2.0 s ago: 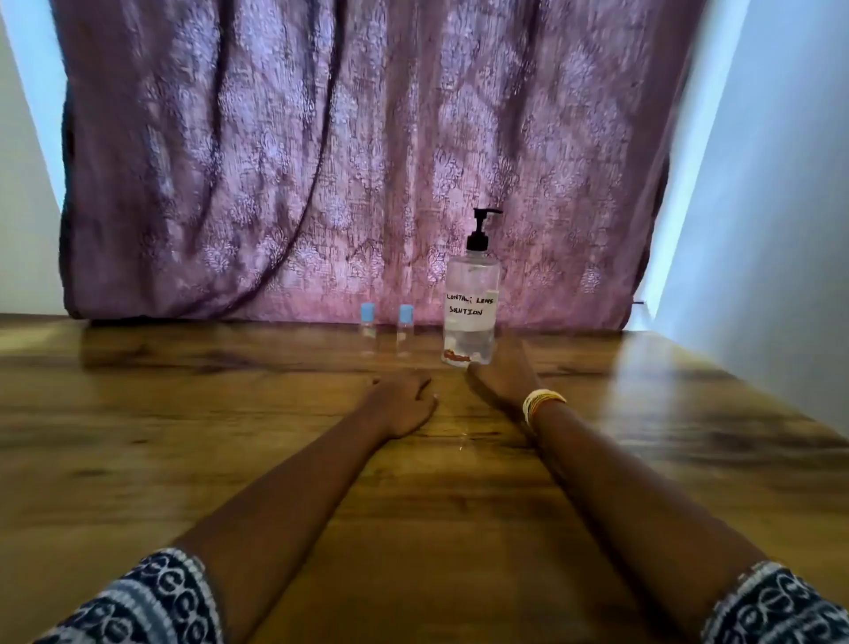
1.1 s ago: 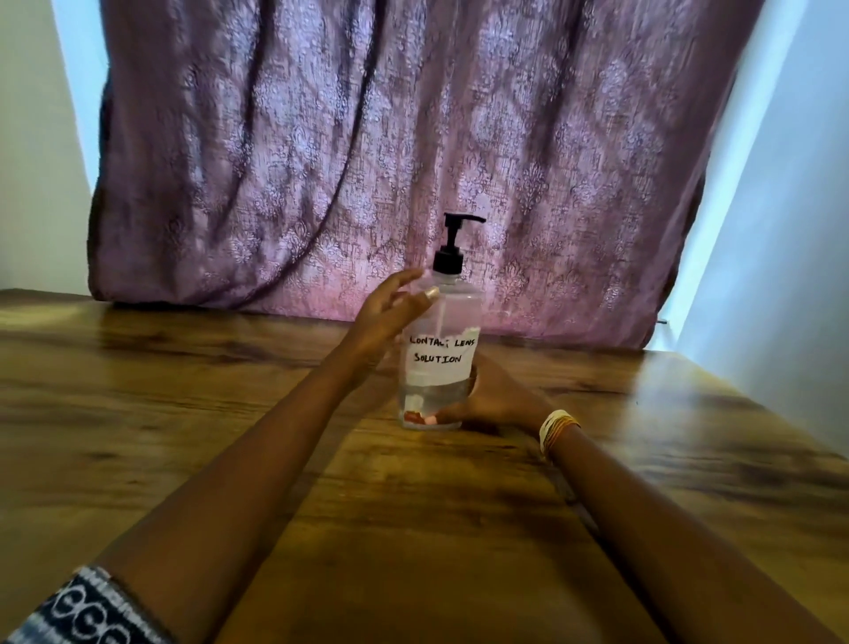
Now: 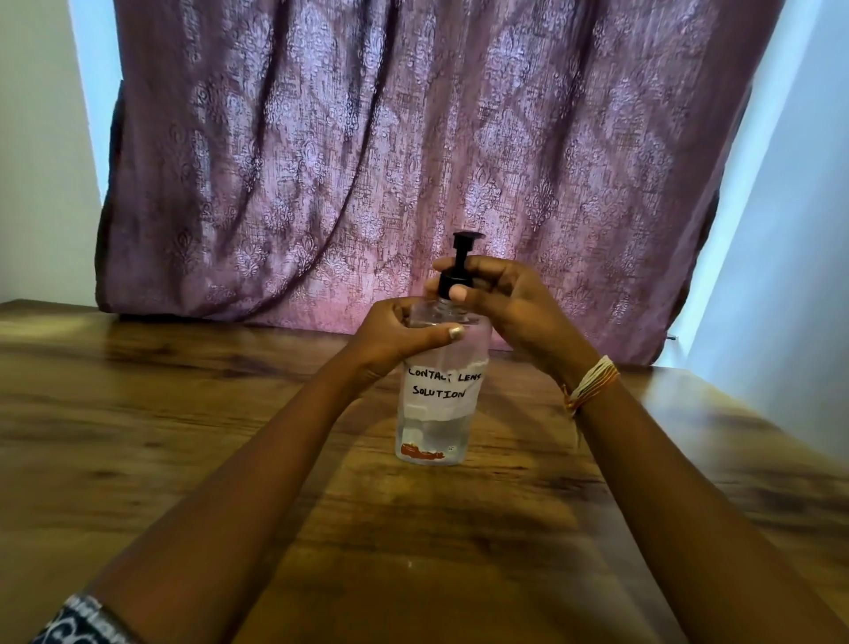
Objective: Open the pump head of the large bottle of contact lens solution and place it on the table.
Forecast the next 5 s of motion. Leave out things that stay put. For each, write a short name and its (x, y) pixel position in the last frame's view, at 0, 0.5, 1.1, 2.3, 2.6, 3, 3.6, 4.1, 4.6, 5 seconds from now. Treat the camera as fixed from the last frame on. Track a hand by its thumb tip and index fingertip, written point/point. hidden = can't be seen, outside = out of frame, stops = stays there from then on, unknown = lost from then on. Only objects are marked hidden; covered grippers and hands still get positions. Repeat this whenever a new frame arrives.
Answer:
large clear contact lens solution bottle: (440, 385) (444, 389) (444, 390) (447, 392) (447, 390) (447, 392) (447, 393) (448, 392) (524, 399) (598, 405)
black pump head with dip tube: (456, 275) (457, 275) (460, 274) (465, 270) (463, 272) (483, 170) (589, 99) (569, 360) (630, 432) (644, 434)
left hand: (459, 333)/(460, 317) (459, 333)/(462, 319) (460, 333)/(464, 319) (465, 335)/(467, 319) (464, 334)/(467, 320) (464, 331)/(461, 318) (466, 332)/(463, 315) (454, 394)/(467, 360) (537, 398)/(531, 377) (610, 410)/(610, 382)
right hand: (453, 294)/(439, 269) (459, 280)/(456, 260) (443, 293)/(468, 251) (453, 290)/(473, 245) (447, 293)/(460, 253) (471, 186)/(469, 172) (564, 96)/(565, 105) (551, 362)/(561, 371) (602, 440)/(646, 435) (653, 421)/(664, 444)

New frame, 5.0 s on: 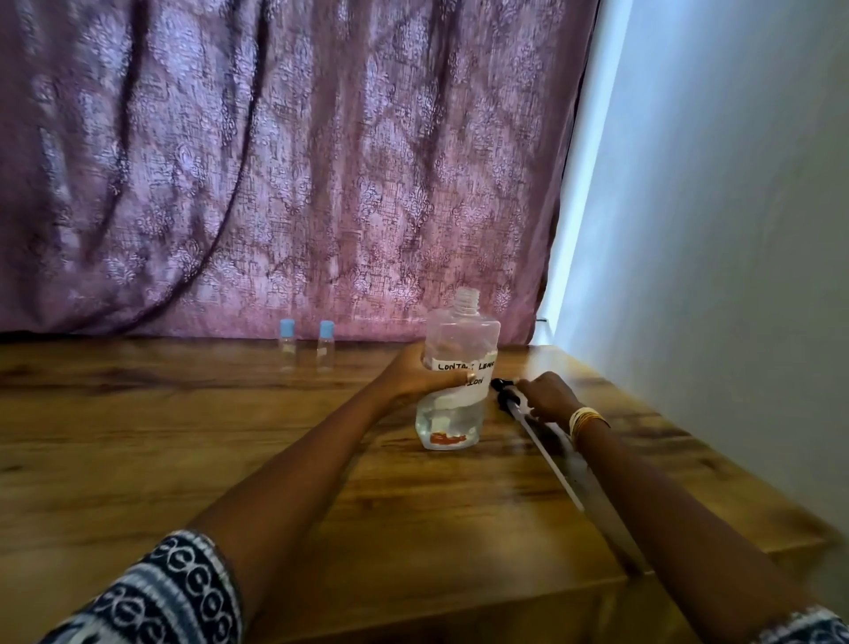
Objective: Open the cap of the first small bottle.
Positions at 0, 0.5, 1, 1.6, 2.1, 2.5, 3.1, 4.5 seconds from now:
small clear bottle: (325, 352) (325, 352) (325, 352) (296, 390) (307, 407) (313, 412) (312, 413) (317, 407)
small blue cap: (326, 329) (326, 329) (326, 329) (296, 364) (306, 378) (312, 378) (313, 381) (353, 395)
left hand: (469, 379)/(468, 357) (354, 426)/(350, 392) (279, 416)/(277, 396) (297, 393)/(287, 365) (313, 424)/(311, 407) (319, 423)/(322, 407) (316, 434)/(315, 415) (321, 432)/(320, 412)
right hand: (514, 388)/(525, 405) (424, 479)/(433, 488) (307, 372)/(328, 358) (286, 398)/(294, 399) (297, 388)/(307, 374) (290, 387)/(303, 380) (308, 393)/(298, 353) (342, 401)/(338, 401)

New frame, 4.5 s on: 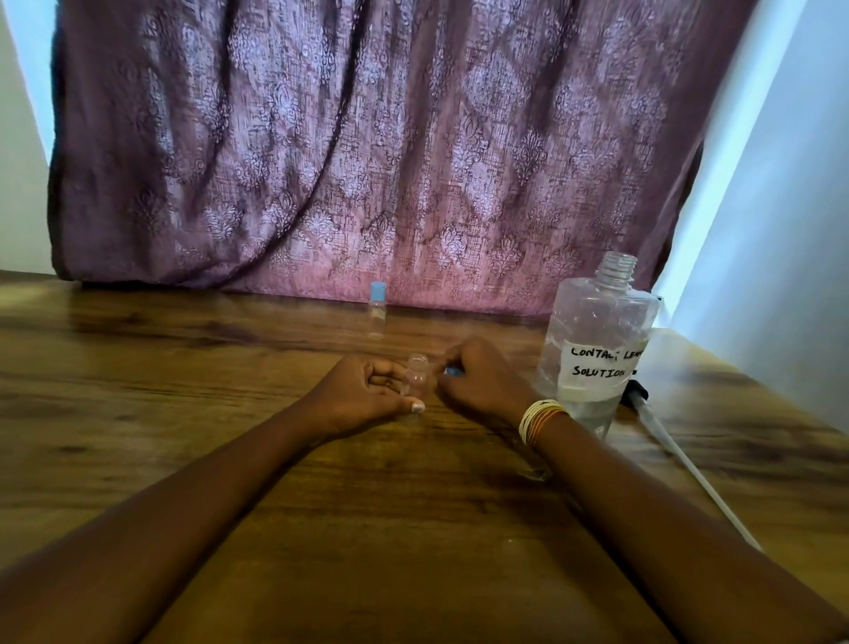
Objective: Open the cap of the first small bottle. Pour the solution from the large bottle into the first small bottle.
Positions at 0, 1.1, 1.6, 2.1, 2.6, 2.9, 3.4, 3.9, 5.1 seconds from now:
large clear contact lens solution bottle: (596, 352) (587, 360) (550, 354) (521, 352) (528, 352) (531, 344) (533, 341) stops
small clear bottle: (417, 382) (439, 396) (437, 403) (442, 401) (441, 408) stops
left hand: (423, 413)/(420, 389) (447, 423)/(449, 397) (445, 386)/(451, 375) stops
right hand: (440, 378)/(434, 377) (598, 319)/(651, 283) (526, 324)/(551, 288) (478, 374)/(492, 311) (478, 372)/(483, 322) (479, 367)/(484, 320) (481, 362)/(486, 315) (482, 357)/(487, 313) (482, 350)/(487, 311)

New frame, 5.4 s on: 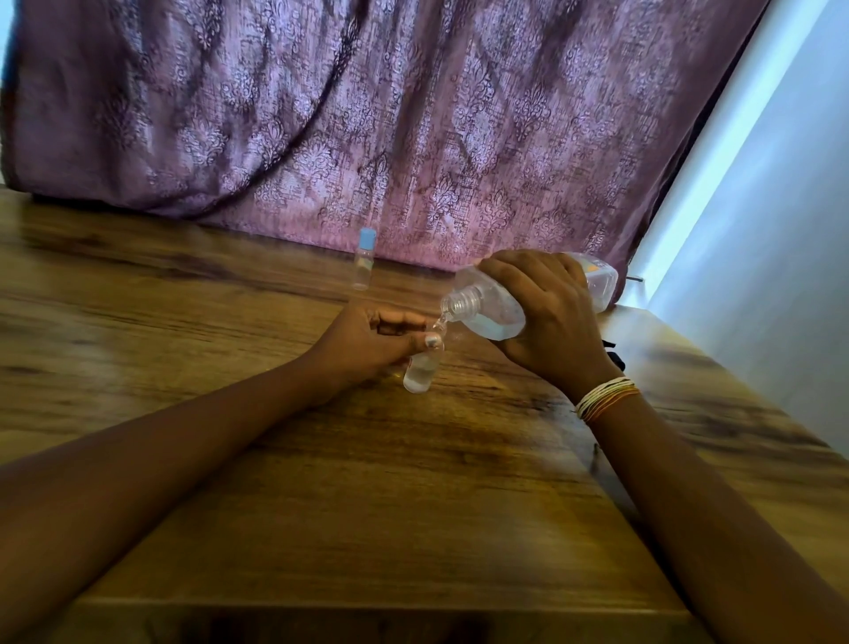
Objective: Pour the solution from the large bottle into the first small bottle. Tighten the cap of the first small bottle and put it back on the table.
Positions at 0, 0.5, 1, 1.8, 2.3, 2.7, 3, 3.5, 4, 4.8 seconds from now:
large clear contact lens solution bottle: (531, 295) (532, 293) (530, 293) (516, 301) (524, 287) (520, 283) (525, 275) stops
small blue cap: hidden hidden hidden hidden hidden hidden hidden (444, 345) (442, 302) (436, 316)
left hand: (434, 338)/(442, 325) (435, 336)/(442, 323) (432, 335)/(440, 323) (432, 337)/(440, 323) (433, 335)/(445, 324) (431, 335)/(444, 323) (431, 334)/(443, 322) (433, 343)/(440, 332) (428, 349)/(434, 331) (425, 350)/(431, 342)
right hand: (472, 309)/(485, 266) (474, 309)/(486, 265) (471, 308)/(484, 265) (467, 316)/(484, 262) (520, 253)/(530, 231) (528, 241)/(543, 228) (505, 289)/(503, 274) (445, 341)/(429, 335) (427, 316)/(440, 293) (413, 326)/(435, 308)

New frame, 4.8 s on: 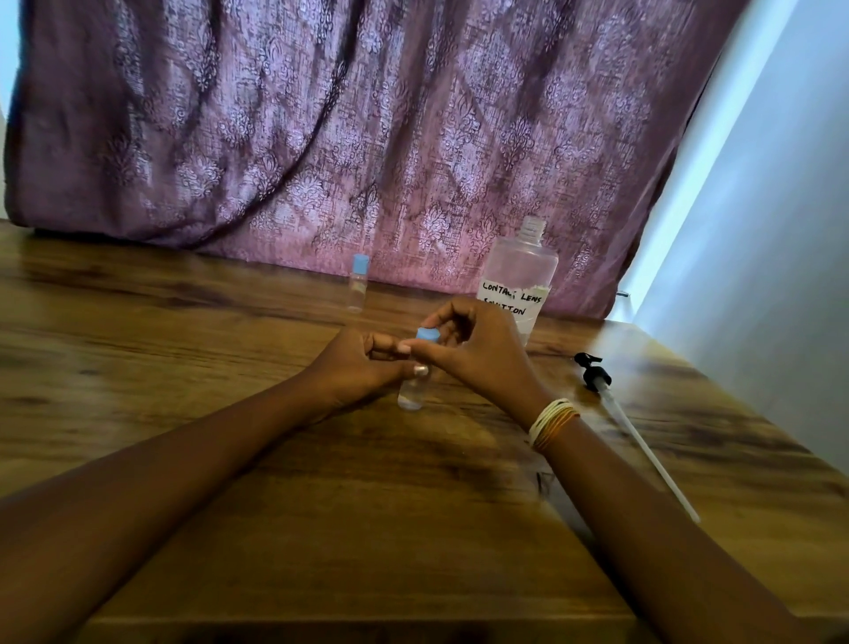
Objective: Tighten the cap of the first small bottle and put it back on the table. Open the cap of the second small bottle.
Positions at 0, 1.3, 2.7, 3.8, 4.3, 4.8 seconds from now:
small clear bottle: (415, 381) (415, 383) (436, 358) stops
small blue cap: (427, 337) (424, 344) (445, 323) stops
small clear bottle: (357, 288) (357, 288) (357, 288) (333, 299) (388, 357) (397, 370)
small blue cap: (361, 264) (361, 264) (361, 264) (338, 274) (393, 329) (404, 333)
left hand: (418, 370)/(423, 362) (421, 371)/(427, 359) (392, 357)/(397, 346) (317, 320)/(329, 310) (387, 352)/(397, 345) (402, 380)/(402, 362)
right hand: (406, 347)/(426, 330) (428, 352)/(421, 301) (420, 381)/(438, 360) (329, 312)/(339, 317) (366, 381)/(395, 368) (378, 342)/(403, 342)

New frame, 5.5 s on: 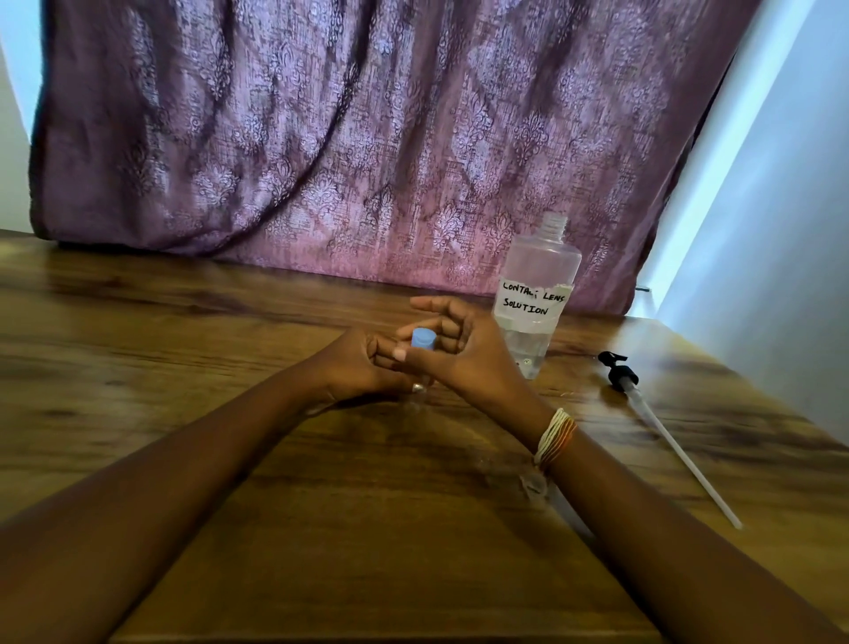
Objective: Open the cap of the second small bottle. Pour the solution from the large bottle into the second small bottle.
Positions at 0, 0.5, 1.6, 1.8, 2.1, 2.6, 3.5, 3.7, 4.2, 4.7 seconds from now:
large clear contact lens solution bottle: (532, 301) (532, 301) (532, 301) (532, 301) (532, 301) (530, 306) (539, 324) (537, 328) (545, 328) (545, 325)
small clear bottle: (418, 380) (416, 380) (418, 373) (418, 373) (418, 374) (423, 374) (439, 383) (438, 385) (444, 390) (445, 390)
small blue cap: (423, 340) (421, 340) (502, 391) stops
left hand: (417, 391)/(429, 371) (416, 391)/(427, 373) (416, 392)/(427, 371) (417, 393)/(427, 372) (417, 392)/(425, 372) (421, 393)/(429, 372) (446, 383)/(455, 363) (448, 374)/(456, 365) (451, 372)/(466, 362) (453, 374)/(468, 362)
right hand: (399, 353)/(413, 306) (403, 354)/(415, 303) (499, 404)/(506, 382) (487, 407)/(497, 379) (518, 328)/(557, 334) (511, 277)/(548, 261) (497, 346)/(512, 288) (494, 353)/(501, 294) (495, 358)/(494, 301) (497, 358)/(491, 305)

